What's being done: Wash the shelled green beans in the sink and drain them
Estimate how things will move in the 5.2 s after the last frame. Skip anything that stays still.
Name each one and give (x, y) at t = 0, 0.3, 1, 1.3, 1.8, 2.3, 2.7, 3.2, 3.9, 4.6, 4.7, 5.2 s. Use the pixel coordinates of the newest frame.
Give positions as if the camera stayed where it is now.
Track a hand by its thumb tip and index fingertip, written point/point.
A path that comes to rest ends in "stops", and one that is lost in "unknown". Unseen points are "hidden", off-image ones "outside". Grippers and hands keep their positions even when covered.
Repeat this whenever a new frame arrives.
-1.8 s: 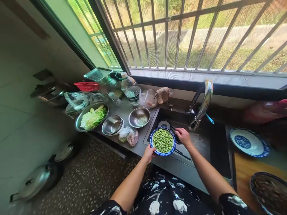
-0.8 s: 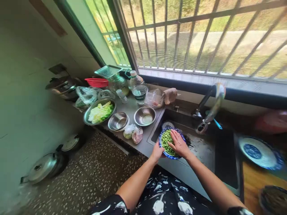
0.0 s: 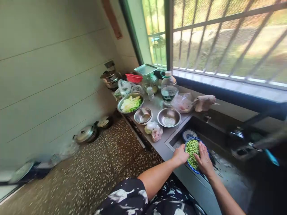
blue-and-white bowl of shelled green beans: (196, 155) (198, 154) (199, 155) (198, 154) (199, 153) (200, 153) (199, 153) (198, 152) (199, 153) (203, 155) (200, 154) (199, 154)
left hand: (188, 156)/(188, 149) (192, 154)/(192, 148) (197, 155)/(194, 148) (197, 154)/(194, 147) (196, 153)/(193, 146) (197, 152)/(193, 146) (198, 152)/(194, 146) (199, 153)/(193, 146) (199, 153)/(194, 146) (201, 154)/(196, 147) (201, 154)/(196, 147) (191, 155)/(191, 149)

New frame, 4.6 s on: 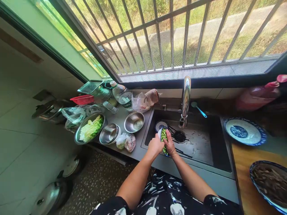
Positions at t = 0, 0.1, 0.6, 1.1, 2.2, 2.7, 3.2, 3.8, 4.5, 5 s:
blue-and-white bowl of shelled green beans: (164, 141) (164, 141) (164, 142) (163, 144) (169, 147) (169, 148) (168, 148) (166, 147) (163, 146) (162, 145)
left hand: (162, 142)/(159, 138) (162, 142)/(158, 138) (157, 147)/(157, 141) (160, 154)/(159, 147) (163, 158)/(162, 148) (163, 158)/(162, 149) (161, 160)/(160, 149) (159, 157)/(158, 147) (156, 156)/(156, 147) (156, 155)/(156, 147)

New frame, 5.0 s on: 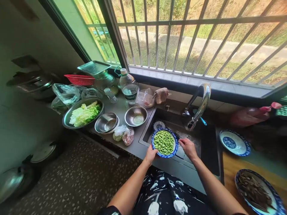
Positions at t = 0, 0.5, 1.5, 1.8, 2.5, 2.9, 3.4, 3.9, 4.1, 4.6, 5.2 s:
right hand: (180, 142)/(178, 142) (167, 139)/(166, 141) (172, 136)/(172, 135) (187, 144)/(188, 146) (167, 136)/(166, 137) (164, 141)/(163, 142) (181, 139)/(180, 141) (164, 142)/(162, 141) (164, 142)/(164, 143) (162, 141)/(161, 141) (184, 142)/(183, 144)

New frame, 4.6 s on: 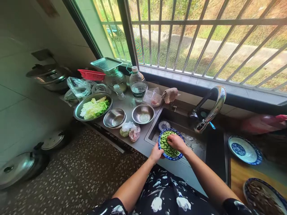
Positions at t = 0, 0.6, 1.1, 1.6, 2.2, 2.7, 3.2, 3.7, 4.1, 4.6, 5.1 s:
right hand: (169, 141)/(168, 141) (192, 144)/(190, 146) (180, 144)/(179, 142) (178, 144)/(177, 144) (180, 144)/(178, 143) (189, 143)/(187, 144) (174, 150)/(174, 151) (175, 149)/(176, 151) (181, 147)/(182, 148) (177, 147)/(173, 147) (170, 151)/(169, 153)

